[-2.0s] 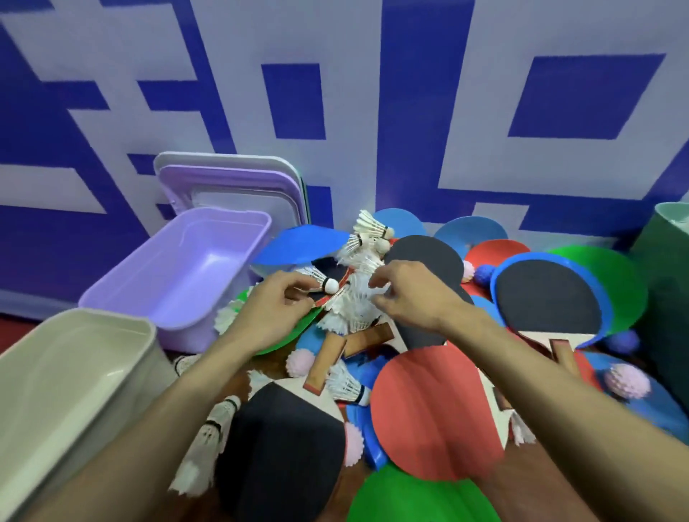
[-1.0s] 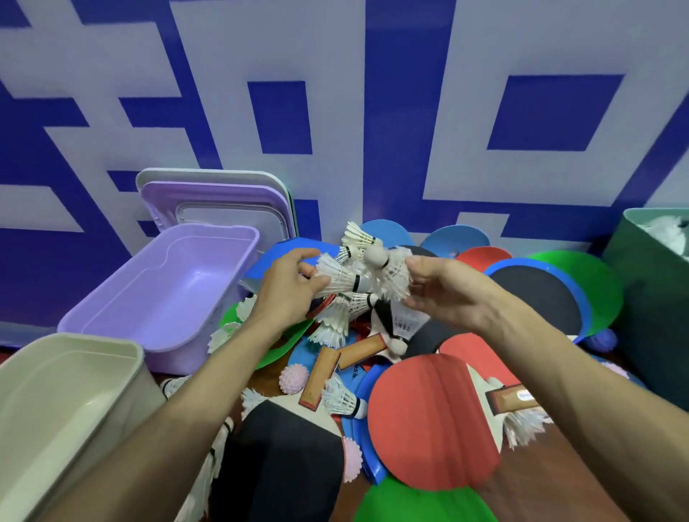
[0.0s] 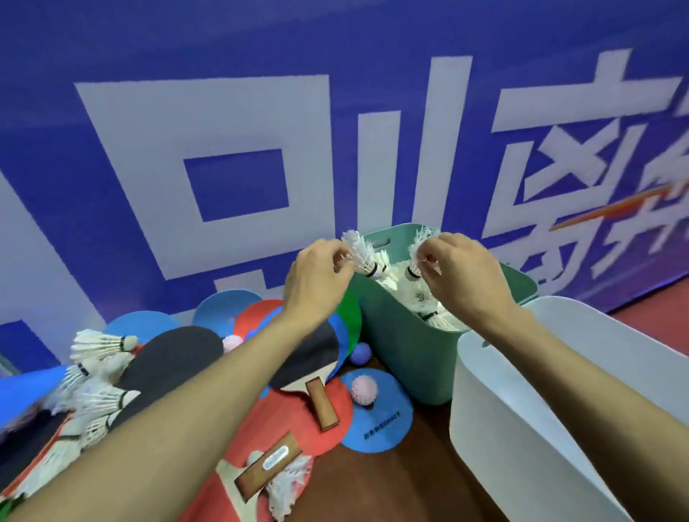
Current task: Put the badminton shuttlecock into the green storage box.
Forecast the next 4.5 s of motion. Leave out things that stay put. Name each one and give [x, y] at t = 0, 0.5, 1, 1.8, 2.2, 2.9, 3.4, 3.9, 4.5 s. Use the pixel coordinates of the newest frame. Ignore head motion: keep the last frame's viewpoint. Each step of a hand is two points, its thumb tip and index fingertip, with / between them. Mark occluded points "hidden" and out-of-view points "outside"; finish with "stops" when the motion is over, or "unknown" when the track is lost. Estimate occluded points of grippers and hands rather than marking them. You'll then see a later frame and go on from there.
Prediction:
white shuttlecock: [364, 255] [390, 274] hidden hidden hidden hidden hidden hidden hidden
white shuttlecock: [420, 254] [440, 285] hidden hidden hidden hidden hidden hidden hidden
white shuttlecock: hidden hidden hidden [91, 399] [104, 392] [283, 291] [399, 253] [369, 262] hidden
white shuttlecock: [204, 419] [204, 419] [204, 419] [224, 425] [215, 375] [350, 292] [444, 231] hidden hidden
left hand: [347, 259]/[348, 257] [376, 281]/[385, 266] [240, 327]/[249, 315] [74, 408]/[72, 380] [109, 390]/[99, 386] [274, 301]/[270, 302] [392, 247]/[395, 247] [344, 283]/[350, 273] [70, 389]/[85, 378]
right hand: [424, 259]/[424, 262] [452, 265]/[469, 278] [324, 306]/[328, 302] [165, 406]/[174, 405] [175, 373]/[183, 375] [351, 293]/[356, 295] [448, 228]/[450, 230] [404, 272]/[396, 264] [179, 373]/[175, 371]

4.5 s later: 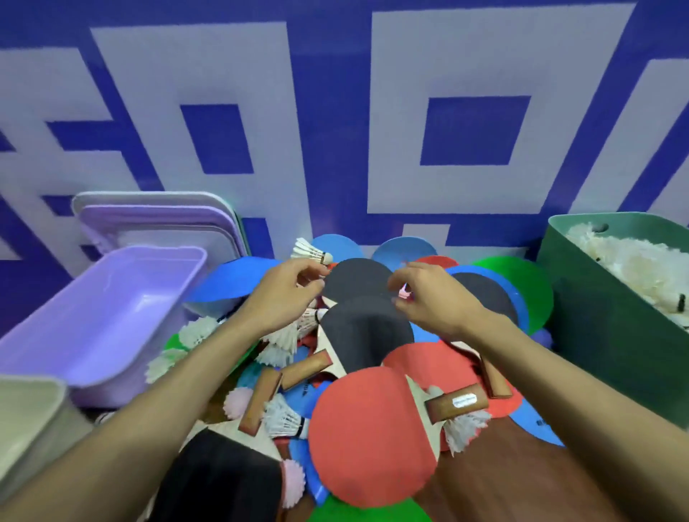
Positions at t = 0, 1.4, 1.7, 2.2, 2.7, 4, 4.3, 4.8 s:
white shuttlecock: hidden [334, 271] [495, 248] [627, 238] [626, 252] hidden hidden hidden
white shuttlecock: hidden [387, 264] [568, 244] outside hidden hidden hidden hidden
white shuttlecock: [199, 332] [199, 332] hidden hidden hidden [208, 334] [207, 332] [229, 317]
white shuttlecock: hidden hidden hidden hidden hidden [285, 347] [293, 342] [294, 325]
left hand: [323, 280]/[331, 276] [341, 282]/[333, 261] [502, 269]/[479, 243] [633, 242]/[614, 218] [617, 235]/[618, 199] [220, 341]/[220, 327] [205, 342]/[204, 321] [207, 323]/[220, 312]
right hand: [396, 297]/[389, 294] [395, 278]/[404, 263] [572, 264]/[589, 247] outside outside [276, 336]/[285, 327] [298, 319]/[293, 320] [309, 299]/[291, 293]

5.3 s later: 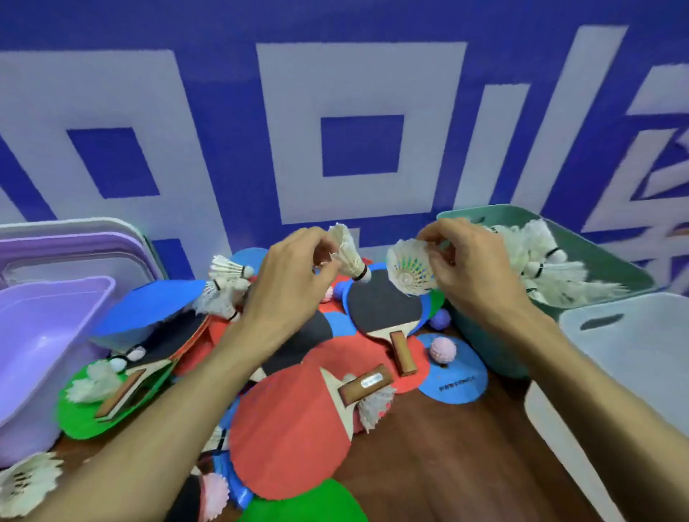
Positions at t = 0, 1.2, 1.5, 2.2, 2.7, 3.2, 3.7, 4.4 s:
white shuttlecock: [219, 305] [219, 305] [219, 305] [222, 305] [230, 302] [315, 269] [548, 266] [551, 285]
white shuttlecock: [229, 269] [229, 269] [229, 269] [228, 268] [250, 273] [360, 241] [581, 230] [574, 250]
left hand: [334, 260]/[333, 252] [492, 256]/[499, 257] [359, 263]/[369, 259] [213, 306]/[216, 289] [219, 291]/[219, 288] [302, 262]/[301, 262] [525, 258]/[531, 254] [528, 278]/[540, 277]
right hand: [435, 251]/[421, 242] [562, 251]/[555, 243] [416, 262]/[406, 254] [239, 288]/[236, 275] [254, 271]/[253, 263] [361, 254]/[370, 230] [581, 243]/[596, 221] [601, 259]/[592, 242]

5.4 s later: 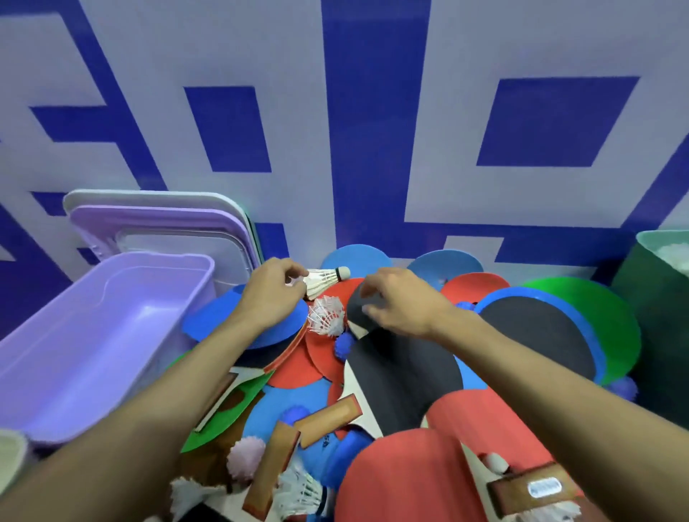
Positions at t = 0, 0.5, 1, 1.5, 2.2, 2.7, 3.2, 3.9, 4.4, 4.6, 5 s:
white shuttlecock: [323, 280] [328, 277] [325, 243] [484, 259] outside outside outside outside outside outside hidden
white shuttlecock: [327, 315] [322, 311] [351, 285] [616, 306] outside outside hidden hidden hidden hidden hidden
white shuttlecock: [547, 512] [547, 512] [547, 512] [547, 512] [547, 512] [547, 512] [547, 512] [537, 521] [628, 499] [558, 457] [380, 435]
left hand: [301, 283]/[306, 276] [319, 279]/[309, 258] [317, 242]/[311, 218] [480, 268]/[496, 234] outside outside [534, 275]/[551, 276] [403, 438]/[424, 445] [358, 439]/[375, 435] [312, 449]/[327, 438] [279, 484]/[278, 463]
right hand: [367, 302]/[363, 296] [335, 313]/[329, 316] [361, 281]/[358, 282] [643, 311]/[644, 306] outside outside [614, 297]/[592, 292] outside/[548, 478] [668, 475]/[656, 451] [607, 433]/[593, 426] [419, 405]/[406, 398]

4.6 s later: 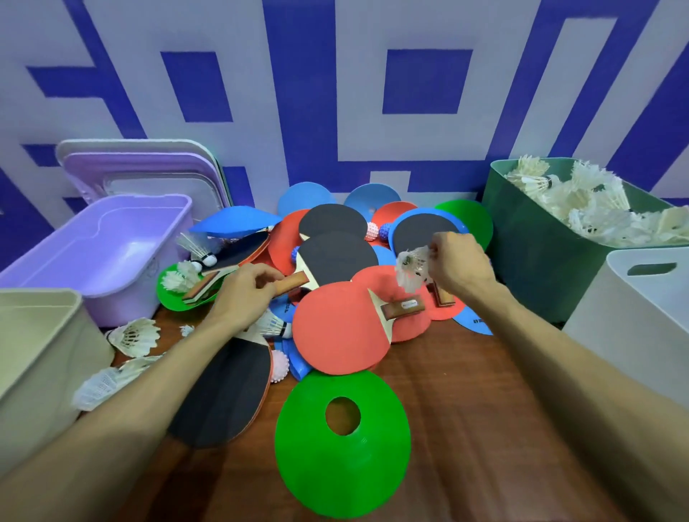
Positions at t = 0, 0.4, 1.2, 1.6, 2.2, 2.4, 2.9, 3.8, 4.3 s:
white shuttlecock: [413, 268] [313, 267] [300, 279] [313, 279] [340, 230] [394, 203] [637, 155] hidden hidden
white shuttlecock: [271, 324] [271, 324] [265, 327] [272, 337] [281, 250] [338, 197] [556, 170] [550, 175] hidden
black table tennis paddle: [224, 387] [224, 387] [215, 391] [214, 403] [200, 413] stops
left hand: [274, 284]/[284, 279] [255, 308]/[253, 300] [263, 315]/[258, 301] [271, 348]/[257, 325] [285, 266]/[273, 248] [343, 210]/[331, 193] [564, 180]/[547, 166] [521, 180]/[522, 171] [236, 252]/[247, 247]
right hand: [441, 254]/[437, 255] [338, 251]/[332, 252] [323, 263]/[316, 264] [335, 263]/[328, 263] [367, 223]/[358, 222] [417, 190]/[407, 190] [669, 142]/[655, 137] [575, 188]/[565, 181] [310, 261]/[306, 261]

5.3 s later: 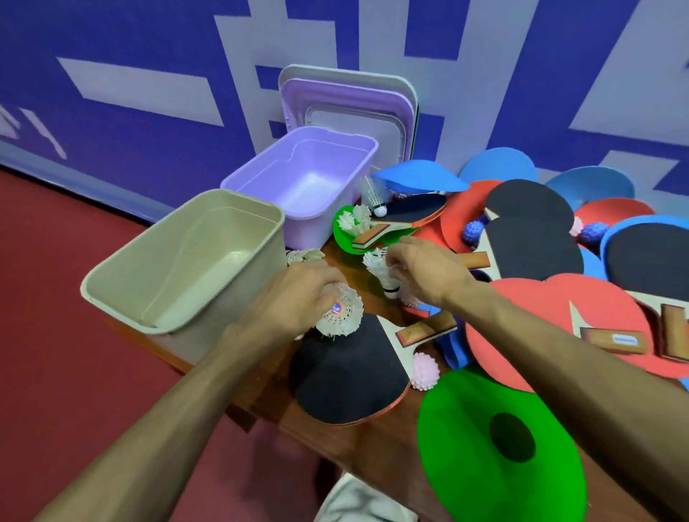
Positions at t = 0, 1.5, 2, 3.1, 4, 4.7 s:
white shuttlecock: [382, 271] outside outside hidden hidden hidden
white shuttlecock: [338, 309] outside outside hidden hidden hidden
white shuttlecock: [286, 312] [286, 312] [286, 312] [286, 312] [310, 295] outside
white shuttlecock: hidden hidden hidden [316, 314] [388, 288] outside
left hand: [336, 286]/[344, 286] outside outside [338, 266]/[350, 256] [301, 297]/[307, 283] outside
right hand: [398, 269]/[391, 267] outside outside [417, 263]/[407, 256] [401, 264]/[392, 261] outside

